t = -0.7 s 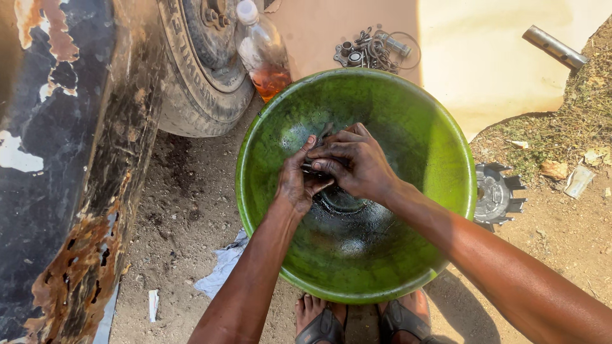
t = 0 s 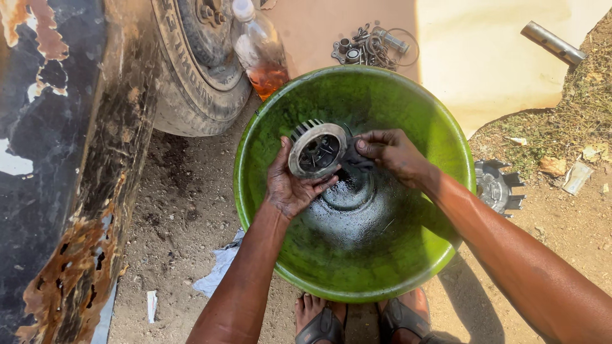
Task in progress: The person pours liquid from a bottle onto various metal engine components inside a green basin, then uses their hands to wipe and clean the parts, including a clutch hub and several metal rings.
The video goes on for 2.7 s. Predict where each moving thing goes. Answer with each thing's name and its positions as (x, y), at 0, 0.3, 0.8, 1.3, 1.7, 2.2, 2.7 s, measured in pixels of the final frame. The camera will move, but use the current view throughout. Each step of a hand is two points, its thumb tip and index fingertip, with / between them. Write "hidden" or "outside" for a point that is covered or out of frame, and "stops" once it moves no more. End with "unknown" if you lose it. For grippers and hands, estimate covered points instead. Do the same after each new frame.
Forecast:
ribbed metal clutch hub: (317, 150) (326, 158) (329, 170) (329, 173) (325, 160) (324, 156) (306, 148)
dark cleaning rag: (356, 156) (357, 143) (352, 148) (348, 141) (321, 143) (307, 151) (347, 162)
left hand: (279, 139)/(319, 142) (304, 164)/(322, 136) (325, 132)/(331, 146) (328, 136)/(342, 153) (309, 128)/(326, 140) (302, 138)/(327, 141) (279, 142)/(306, 130)
right hand: (358, 146)/(351, 144) (354, 129)/(346, 132) (348, 150)/(341, 150) (343, 146)/(340, 135) (323, 178)/(312, 153) (326, 185)/(314, 162) (361, 188)/(350, 168)

